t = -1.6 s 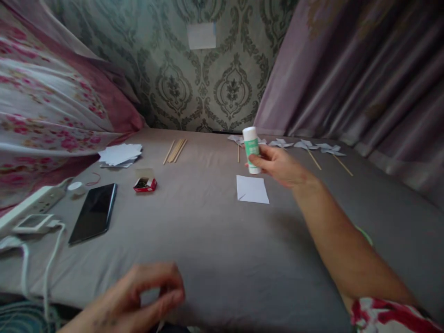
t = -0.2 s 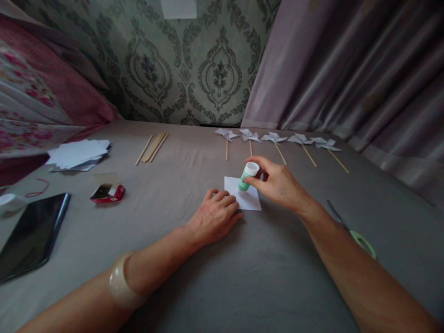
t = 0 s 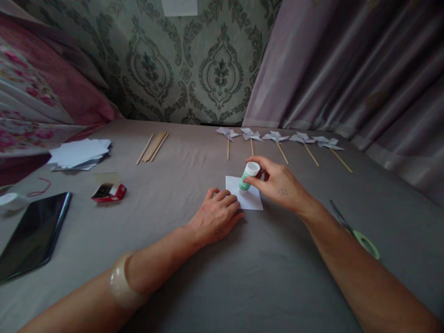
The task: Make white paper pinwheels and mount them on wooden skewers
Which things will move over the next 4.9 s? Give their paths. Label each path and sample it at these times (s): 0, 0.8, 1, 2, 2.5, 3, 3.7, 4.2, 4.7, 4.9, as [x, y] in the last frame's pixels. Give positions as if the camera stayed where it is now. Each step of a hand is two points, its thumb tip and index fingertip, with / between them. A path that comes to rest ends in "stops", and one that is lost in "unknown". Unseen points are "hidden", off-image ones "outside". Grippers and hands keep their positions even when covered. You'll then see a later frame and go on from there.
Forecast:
left hand: [244, 216]/[240, 210] [242, 213]/[240, 210] [242, 212]/[240, 210] [240, 211]/[240, 210] [240, 211]/[240, 210] [239, 212]/[240, 209] [238, 209]/[236, 210] stops
right hand: [247, 180]/[244, 165] [251, 179]/[239, 160] [250, 178]/[240, 161] [243, 177]/[245, 166] [253, 173]/[247, 160] [258, 166]/[258, 157] [246, 179]/[247, 170] [242, 178]/[250, 170] [246, 179]/[248, 168] [241, 175]/[248, 166]

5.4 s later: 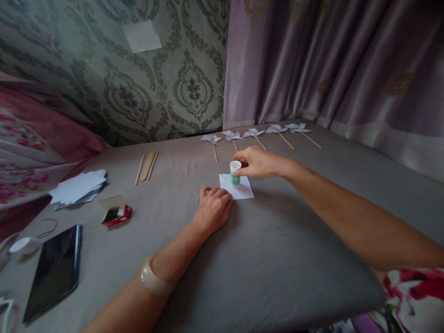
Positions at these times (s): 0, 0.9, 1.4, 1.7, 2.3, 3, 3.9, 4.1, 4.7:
green and white glue stick: [235, 173] [253, 152] [241, 170] [238, 173] [234, 174] [260, 150] [176, 189] [140, 191] [147, 185]
left hand: [231, 200]/[232, 202] [232, 200]/[233, 201] [232, 200]/[234, 201] [232, 201]/[233, 201] [232, 201]/[233, 201] [231, 196]/[233, 195] [190, 190]/[188, 192] [151, 192]/[148, 194] [157, 190]/[150, 190]
right hand: [235, 175]/[232, 170] [258, 142]/[260, 144] [241, 168]/[239, 161] [236, 173]/[238, 166] [234, 172]/[226, 165] [271, 149]/[268, 153] [245, 199]/[242, 202] [244, 200]/[242, 204] [259, 189]/[256, 188]

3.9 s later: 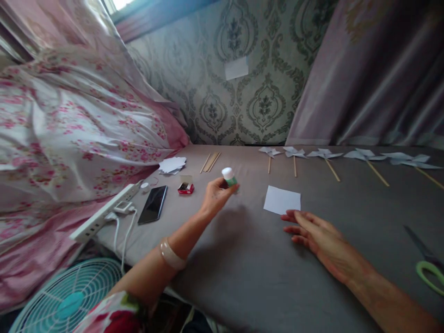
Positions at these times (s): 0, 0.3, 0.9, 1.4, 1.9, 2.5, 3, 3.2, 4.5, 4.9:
green and white glue stick: [230, 179] [205, 175] [209, 172] stops
left hand: [239, 186]/[237, 187] [210, 178]/[208, 180] [214, 179]/[209, 178] [243, 198]/[237, 199] [285, 217]/[284, 209] [282, 212]/[283, 215] [278, 213]/[279, 215] [280, 212]/[283, 214] stops
right hand: [290, 212]/[285, 214] [288, 213]/[284, 216] [310, 210]/[307, 208] [298, 215]/[294, 217] [314, 216]/[304, 216] [294, 219]/[294, 217] [294, 217]/[290, 212] [294, 215]/[292, 211] [294, 214]/[286, 211] [293, 214]/[284, 210]

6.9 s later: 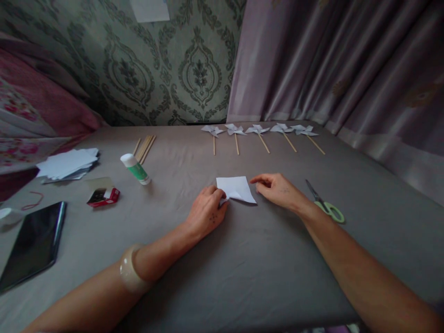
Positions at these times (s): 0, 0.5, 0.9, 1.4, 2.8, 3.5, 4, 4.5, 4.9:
left hand: [225, 202]/[225, 200] [214, 190]/[223, 190] [217, 187]/[224, 187] [229, 198]/[234, 192] [224, 197]/[231, 191] [224, 199]/[231, 192] [226, 198]/[231, 193] [228, 197]/[232, 193] [230, 200]/[231, 198]
right hand: [257, 186]/[247, 184] [249, 206]/[241, 196] [238, 208]/[236, 203] [239, 207]/[234, 202] [237, 199]/[234, 201] [237, 189]/[236, 193] stops

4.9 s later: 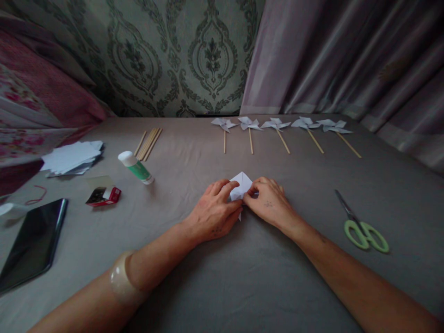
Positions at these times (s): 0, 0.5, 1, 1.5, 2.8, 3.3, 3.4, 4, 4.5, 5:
left hand: [240, 210]/[242, 206] [242, 211]/[242, 206] [242, 212]/[243, 206] [243, 212]/[243, 205] [244, 213]/[243, 205] [245, 212]/[242, 209] [247, 214]/[239, 213] [238, 212]/[234, 212] [219, 190]/[228, 189] [208, 183]/[220, 182]
right hand: [247, 194]/[248, 198] [248, 194]/[248, 198] [253, 193]/[245, 192] [251, 195]/[242, 193] [249, 197]/[242, 198] [248, 195]/[242, 200] [248, 195]/[242, 200] [264, 178]/[252, 176] [261, 183]/[254, 180] [255, 202]/[256, 212]

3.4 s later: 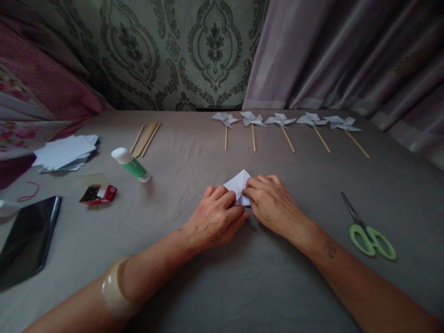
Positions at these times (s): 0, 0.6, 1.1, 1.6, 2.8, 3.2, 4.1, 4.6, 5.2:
green and white glue stick: [132, 165] [132, 165] [132, 165] [132, 165] [127, 161] [168, 168] [176, 171] [170, 164] [245, 164]
white paper square with diagonal cuts: [240, 190] [245, 189] [244, 185] [242, 194] [241, 195] [240, 195] [239, 194] [240, 195] [245, 204]
left hand: [248, 217]/[240, 215] [239, 214]/[235, 213] [219, 190]/[229, 189] [207, 182]/[220, 182] [149, 162]/[141, 163] [185, 171]/[179, 170] [189, 174]/[184, 173] [194, 171]/[186, 168] [256, 174]/[248, 167]
right hand: [249, 196]/[243, 201] [267, 179]/[254, 176] [263, 184]/[255, 180] [257, 204]/[257, 214] [266, 177]/[263, 187] [252, 192]/[242, 189] [249, 198]/[244, 204] [253, 185]/[243, 181] [258, 168]/[255, 164]

